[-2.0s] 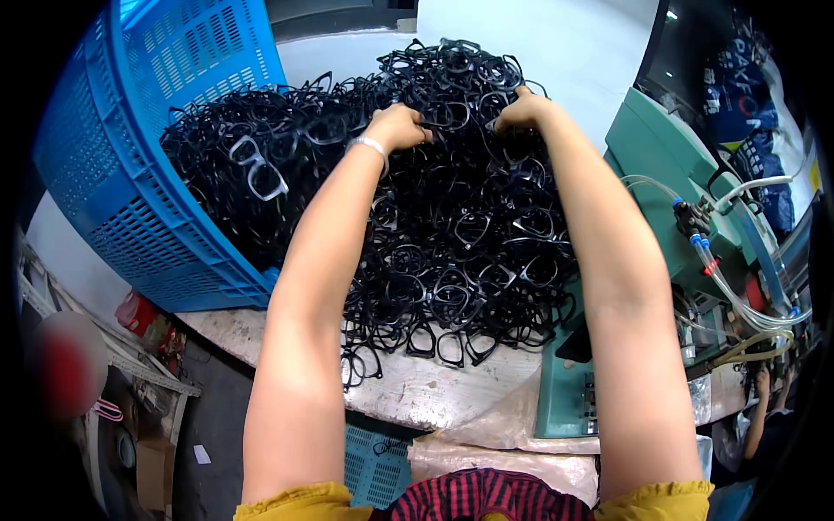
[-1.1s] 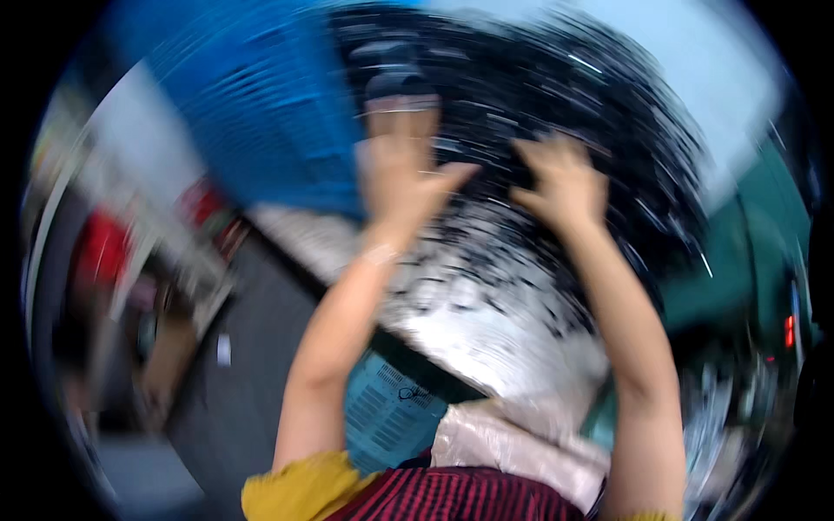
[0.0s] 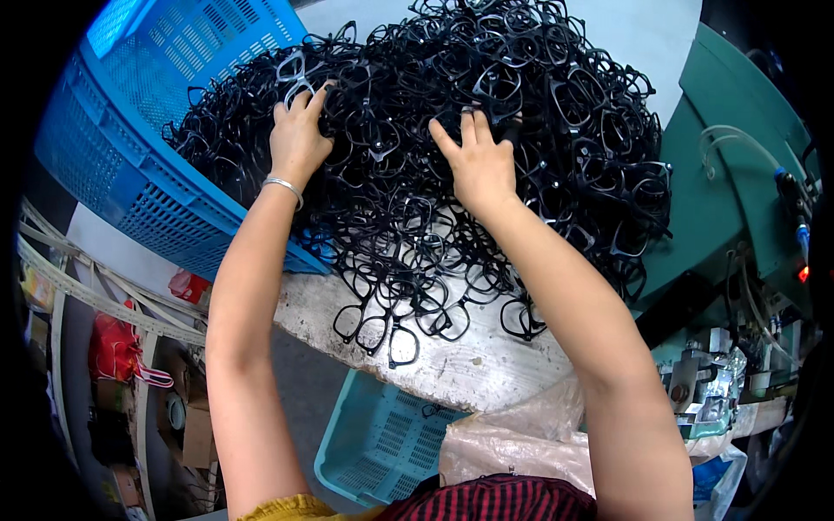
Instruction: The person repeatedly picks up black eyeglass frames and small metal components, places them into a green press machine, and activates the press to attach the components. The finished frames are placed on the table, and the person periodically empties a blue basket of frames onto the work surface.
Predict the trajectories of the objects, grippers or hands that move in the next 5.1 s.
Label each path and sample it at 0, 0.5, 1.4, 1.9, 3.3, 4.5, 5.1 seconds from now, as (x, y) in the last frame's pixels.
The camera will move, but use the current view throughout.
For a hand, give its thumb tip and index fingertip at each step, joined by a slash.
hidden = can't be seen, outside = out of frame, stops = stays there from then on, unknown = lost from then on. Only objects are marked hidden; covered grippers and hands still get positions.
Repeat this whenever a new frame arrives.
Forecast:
pile of black eyeglass frames: (437, 150) (446, 188) (512, 212) (493, 206) (518, 193) stops
left hand: (320, 134)/(334, 87) (433, 108)/(496, 83) (593, 174)/(618, 135) (489, 262)/(515, 239) (442, 470)/(437, 473) (485, 335)/(494, 318) (491, 328)/(486, 315)
right hand: (462, 165)/(435, 120) (489, 142)/(490, 149) (429, 253)/(429, 237) (502, 205)/(484, 225) (652, 497)/(648, 495) (711, 407)/(718, 404) (747, 374)/(745, 372)

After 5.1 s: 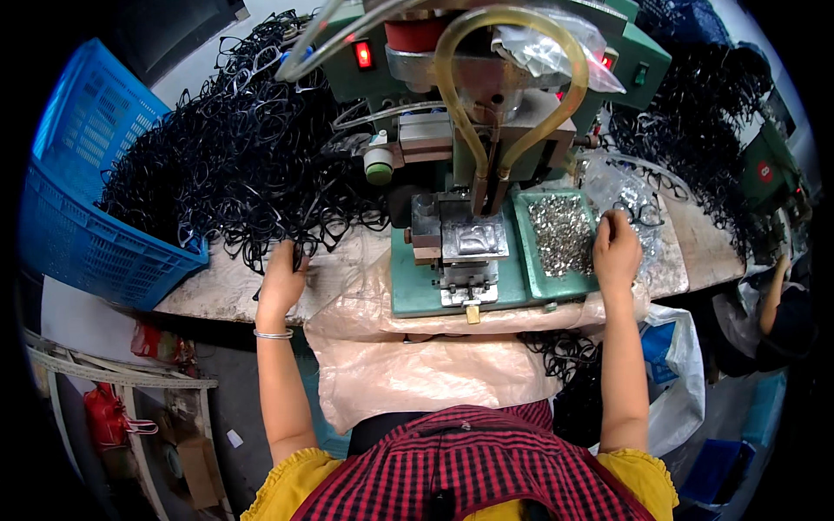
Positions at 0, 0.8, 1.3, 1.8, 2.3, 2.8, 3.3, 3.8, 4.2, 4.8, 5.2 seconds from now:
black eyeglass frame: (294, 257) (472, 293) (472, 304) (472, 304) (472, 304) (472, 304) hidden hidden hidden hidden hidden
black eyeglass frame: hidden hidden hidden hidden (261, 245) (285, 224) (477, 289) stops
black eyeglass frame: hidden hidden hidden hidden hidden hidden hidden (343, 254) (343, 254) (346, 243) (352, 205)
left hand: (303, 259)/(297, 251) (488, 274)/(496, 293) (274, 308)/(269, 302) (250, 242)/(250, 229) (270, 243)/(255, 251) (297, 213)/(285, 203) (488, 276)/(503, 294) (418, 348)/(414, 333) (337, 249)/(331, 249) (332, 228)/(331, 233) (342, 217)/(343, 197)
right hand: (606, 221)/(606, 220) (545, 245)/(548, 239) (608, 248)/(607, 240) (579, 255)/(579, 246) (526, 242)/(531, 219) (483, 225)/(499, 188) (563, 239)/(569, 232) (579, 243)/(575, 237) (552, 226)/(553, 216) (504, 228)/(514, 202) (486, 227)/(504, 188)

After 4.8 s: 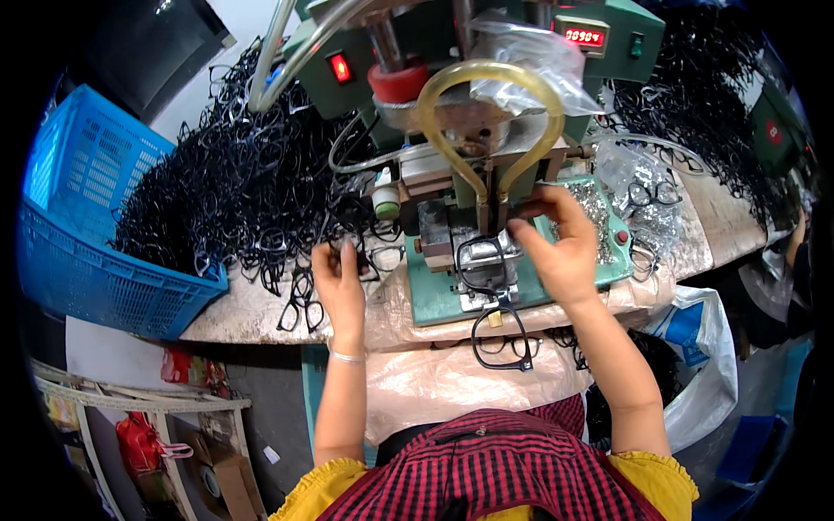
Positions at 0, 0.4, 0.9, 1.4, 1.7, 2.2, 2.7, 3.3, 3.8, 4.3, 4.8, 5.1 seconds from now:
black eyeglass frame: (358, 260) (337, 240) (500, 300) (497, 305) (497, 305) (497, 305) (497, 305) hidden hidden hidden hidden hidden
black eyeglass frame: hidden hidden hidden (360, 264) (360, 264) (330, 254) (349, 256) (498, 301) stops
clear eyeglass frame: hidden hidden hidden hidden hidden hidden hidden (372, 280) (372, 280) (363, 285) (329, 248) (359, 272)
left hand: (345, 244)/(345, 249) (343, 242)/(340, 221) (491, 320)/(498, 311) (425, 357)/(420, 347) (344, 269)/(345, 262) (330, 268)/(325, 249) (346, 256)/(348, 244) (498, 318)/(506, 308) (417, 338)/(420, 326) (365, 275)/(373, 268) (330, 258)/(343, 253) (347, 270)/(357, 263)
right hand: (519, 228)/(527, 200) (499, 230)/(513, 186) (577, 239)/(582, 228) (592, 218)/(587, 206) (570, 213)/(567, 200) (606, 275)/(605, 264) (513, 228)/(530, 189) (581, 237)/(586, 225) (559, 221)/(564, 216) (572, 207)/(573, 197) (559, 253)/(557, 243) (511, 231)/(530, 197)

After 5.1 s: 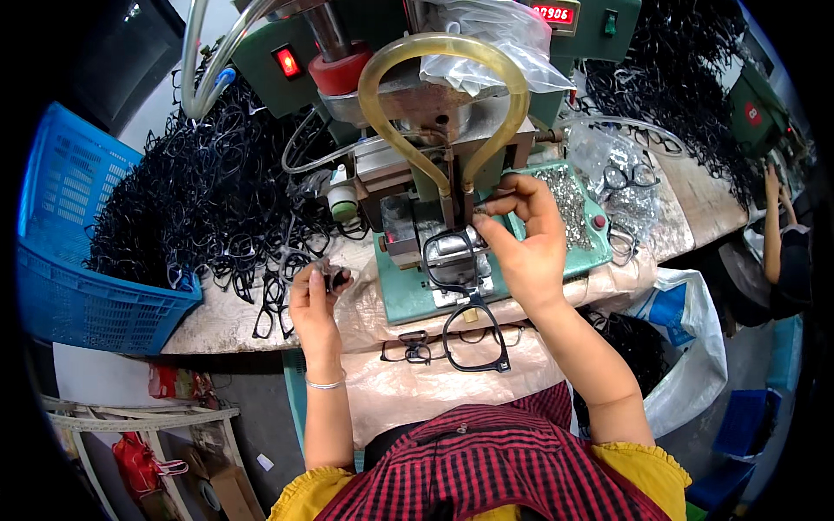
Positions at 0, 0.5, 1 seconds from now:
clear eyeglass frame: (326, 274) (458, 313) (468, 301)
left hand: (314, 273)/(324, 265) (451, 326)/(461, 310) (469, 317)/(472, 308)
right hand: (479, 221)/(497, 185) (515, 224)/(511, 201) (540, 209)/(546, 201)

